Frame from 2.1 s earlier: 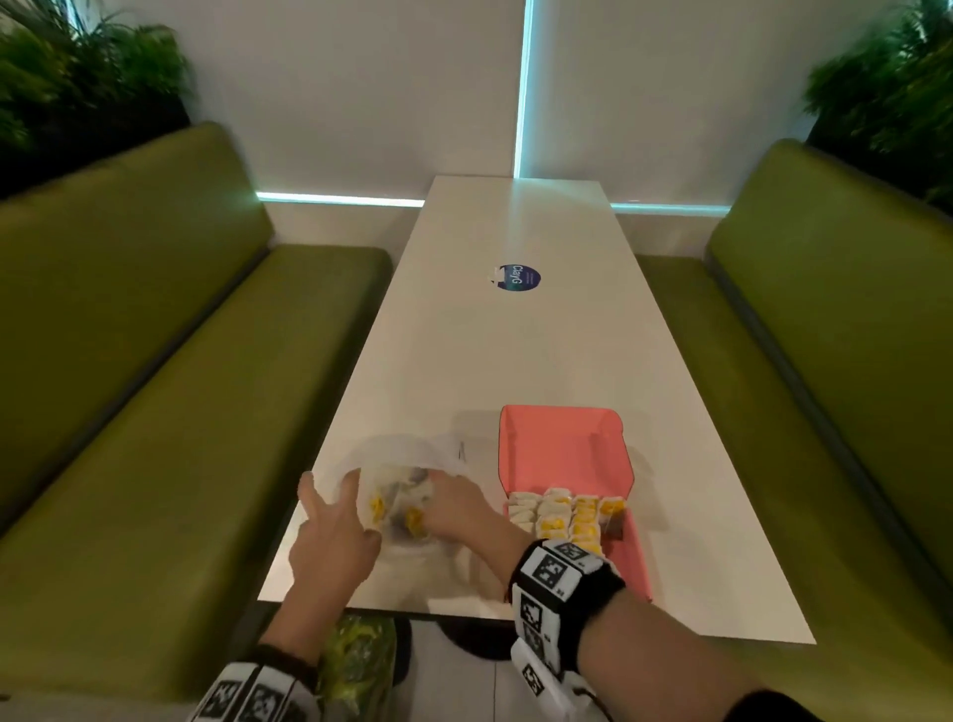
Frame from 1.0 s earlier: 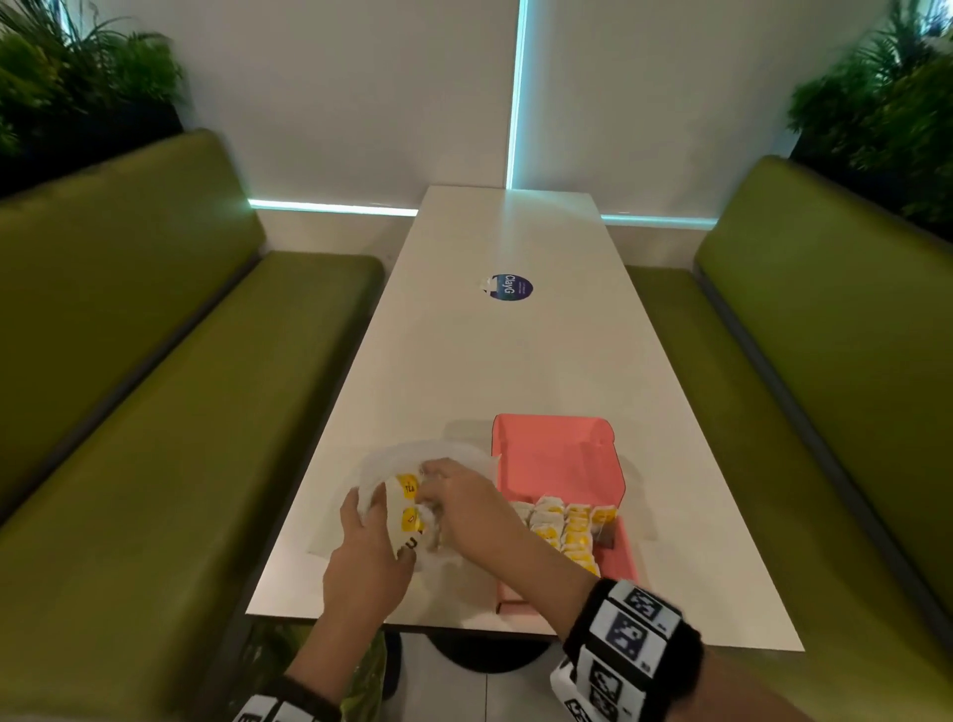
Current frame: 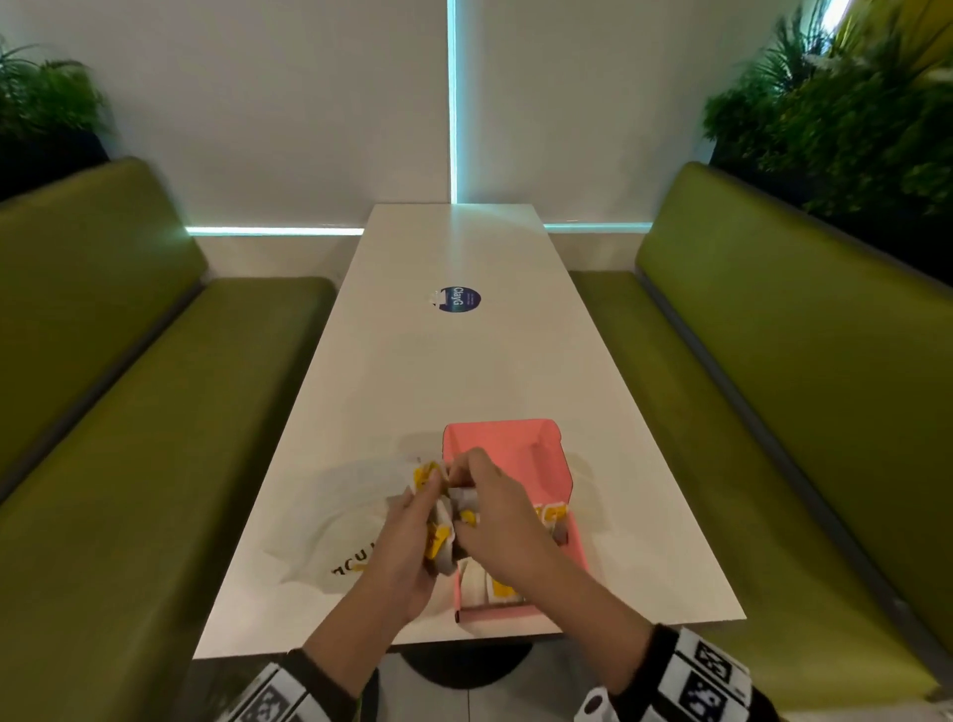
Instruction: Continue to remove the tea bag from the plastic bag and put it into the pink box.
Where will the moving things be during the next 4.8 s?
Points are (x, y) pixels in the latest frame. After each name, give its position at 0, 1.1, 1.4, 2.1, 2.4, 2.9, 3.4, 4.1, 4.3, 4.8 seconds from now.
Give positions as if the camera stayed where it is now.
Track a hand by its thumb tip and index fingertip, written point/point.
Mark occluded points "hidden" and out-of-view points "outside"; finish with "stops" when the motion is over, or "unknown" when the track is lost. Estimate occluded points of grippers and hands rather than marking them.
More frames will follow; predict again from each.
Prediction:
tea bag with yellow tag: (466, 511) (521, 487) (534, 503) (505, 512) (507, 512) (513, 510) (510, 510) (517, 506) stops
tea bag with yellow tag: (426, 476) (445, 502) (432, 501) (471, 514) (466, 511) (470, 510) (465, 503) (484, 520) (485, 518) (452, 497)
tea bag with yellow tag: (439, 542) (458, 562) (434, 570) hidden hidden hidden hidden (463, 590) (464, 589) (445, 567)
left hand: (439, 467)/(467, 473) (481, 495)/(490, 502) (458, 488)/(472, 517) (510, 515)/(499, 524) (506, 508)/(496, 522) (503, 513)/(507, 525) (504, 504)/(500, 522) (519, 536)/(517, 531) (524, 528)/(519, 522) (486, 487)/(492, 508)
right hand: (450, 518)/(446, 486) (528, 480)/(518, 461) (541, 491)/(532, 482) (508, 510)/(510, 445) (505, 513)/(513, 486) (508, 517)/(513, 492) (508, 525)/(518, 514) (521, 497)/(518, 498) (523, 492)/(517, 493) (516, 501)/(514, 500)

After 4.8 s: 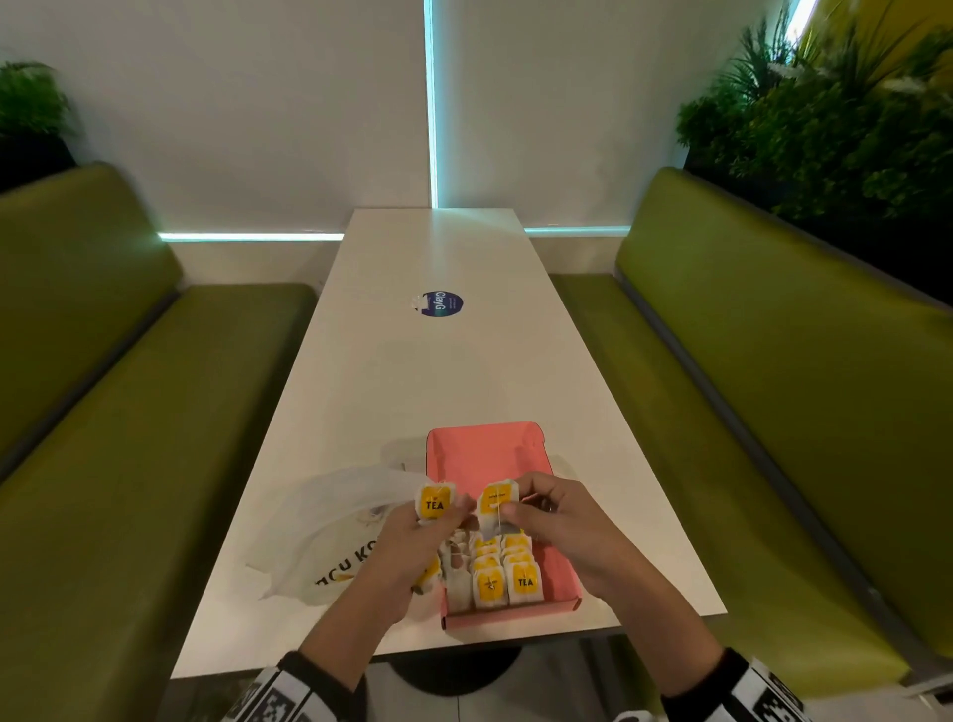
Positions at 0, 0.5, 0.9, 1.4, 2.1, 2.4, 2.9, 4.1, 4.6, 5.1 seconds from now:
tea bag with yellow tag: (497, 505) (508, 523) (527, 528) (538, 531) (538, 532) (539, 532) (540, 529) hidden hidden hidden
tea bag with yellow tag: (435, 503) (468, 531) (465, 551) (459, 571) (457, 572) (456, 572) (458, 572) hidden (482, 547) (475, 532)
left hand: (469, 491)/(475, 513) (510, 544)/(499, 544) (496, 565)/(485, 554) (485, 589)/(454, 537) (491, 598)/(455, 534) (489, 598)/(455, 533) (486, 599)/(460, 539) (456, 550)/(462, 551) (494, 558)/(491, 549) (475, 527)/(481, 534)
right hand: (499, 505)/(497, 504) (503, 529)/(509, 517) (525, 530)/(526, 525) (550, 515)/(542, 517) (547, 568)/(544, 522) (545, 528)/(551, 520) (541, 551)/(540, 539) (505, 566)/(507, 566) (488, 543)/(491, 535) (498, 525)/(501, 531)

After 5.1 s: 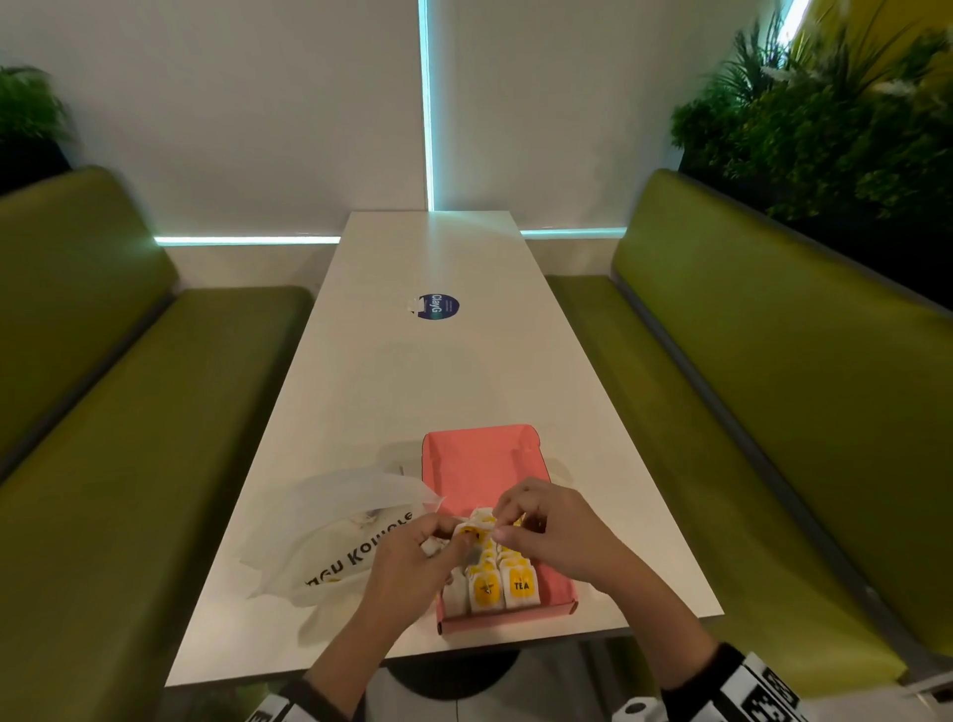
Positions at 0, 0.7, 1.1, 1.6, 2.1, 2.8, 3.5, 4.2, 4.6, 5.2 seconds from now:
tea bag with yellow tag: (471, 536) (484, 530) (482, 525) (473, 505) (477, 514) (492, 539) (550, 519) (541, 552) (539, 552) (532, 545)
left hand: (471, 531)/(477, 537) (477, 537)/(488, 529) (469, 531)/(478, 512) (458, 505)/(467, 517) (463, 507)/(470, 528) (499, 547)/(501, 528) (465, 586)/(456, 551) (461, 600)/(449, 555) stops
right hand: (493, 529)/(497, 534) (484, 534)/(495, 518) (474, 537)/(471, 513) (471, 533)/(485, 520) (469, 545)/(473, 524) (482, 538)/(493, 534) (557, 512)/(550, 493) (541, 531)/(534, 524) (539, 528)/(541, 521) (540, 528)/(534, 504)

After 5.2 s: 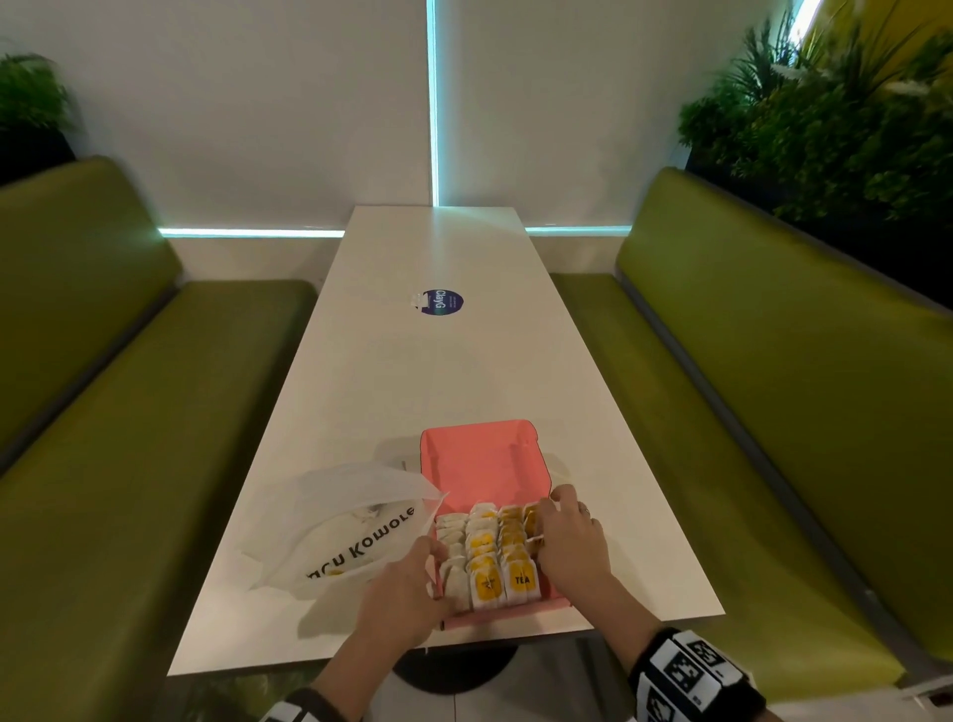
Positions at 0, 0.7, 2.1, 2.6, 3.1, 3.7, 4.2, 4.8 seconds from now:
tea bag with yellow tag: hidden hidden (455, 553) (484, 527) (531, 484) (493, 526) (512, 519) (485, 513)
left hand: (459, 595)/(449, 548) (459, 596)/(449, 550) (427, 483)/(476, 498) (470, 521)/(483, 536) (453, 505)/(472, 540) (486, 524)/(493, 511) (480, 526)/(491, 517) (489, 515)/(494, 507)
right hand: (542, 525)/(537, 500) (532, 547)/(537, 521) (459, 547)/(456, 539) (491, 516)/(483, 487) (527, 469)/(534, 475) (491, 524)/(497, 521) (524, 507)/(529, 512) (482, 534)/(480, 523)

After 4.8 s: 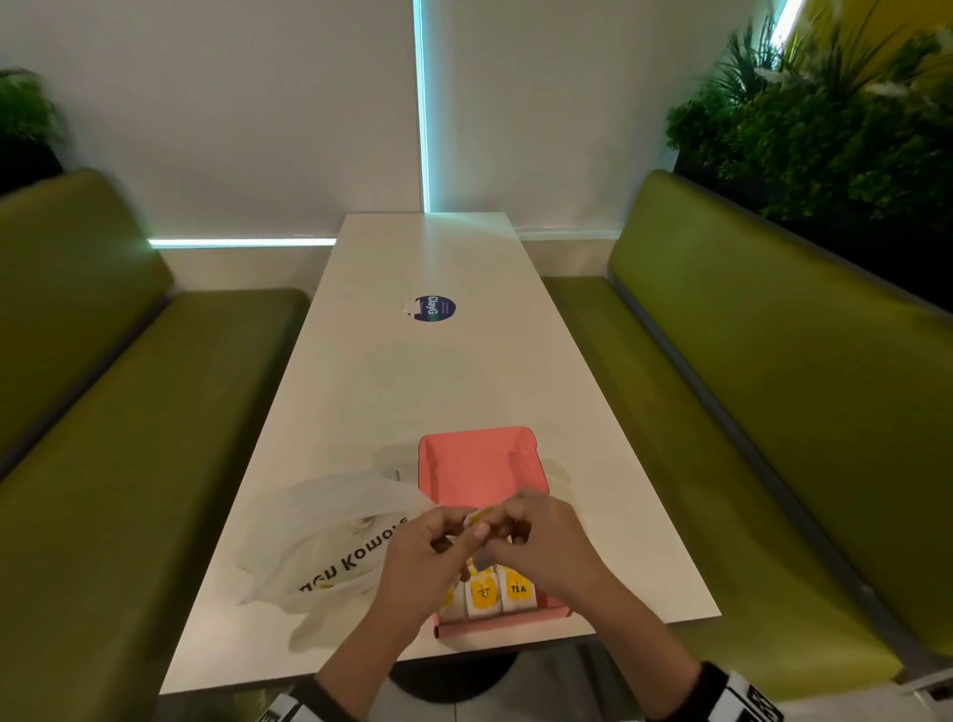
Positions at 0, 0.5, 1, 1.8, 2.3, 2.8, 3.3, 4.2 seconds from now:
tea bag with yellow tag: (478, 521) (476, 521) (470, 516) (489, 501) (474, 507) (461, 485) (488, 502) (541, 555)
tea bag with yellow tag: (448, 597) (441, 595) hidden hidden (451, 570) (444, 562) (440, 588) hidden
left hand: (482, 523)/(487, 514) (469, 516)/(479, 522) (462, 513)/(464, 504) (481, 506)/(482, 490) (459, 497)/(462, 492) (447, 482)/(449, 480) (473, 509)/(479, 515) (449, 598)/(439, 537)
right hand: (475, 542)/(474, 531) (475, 532)/(477, 508) (490, 519)/(484, 543) (486, 518)/(468, 486) (473, 536)/(475, 510) (477, 531)/(481, 475) (484, 503)/(488, 486) (533, 544)/(544, 539)

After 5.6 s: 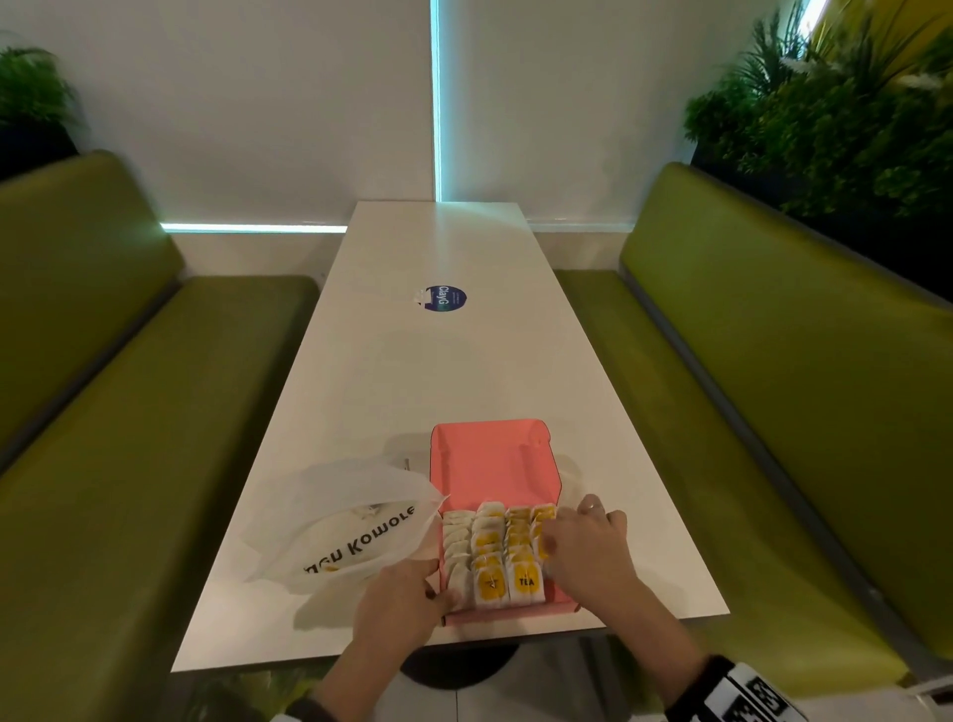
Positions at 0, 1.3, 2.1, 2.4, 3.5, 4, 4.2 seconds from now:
tea bag with yellow tag: hidden (442, 571) (485, 534) (492, 519) (500, 519) (506, 501) (508, 500)
left hand: (456, 583)/(446, 572) (408, 464)/(469, 483) (478, 509)/(487, 536) (486, 516)/(489, 529) (494, 512)/(499, 509) (482, 509)/(490, 497) (495, 510)/(497, 494)
right hand: (547, 535)/(546, 528) (442, 581)/(441, 521) (491, 509)/(471, 492) (484, 527)/(498, 517) (497, 518)/(499, 498) (500, 498)/(502, 497) (500, 500)/(501, 494)

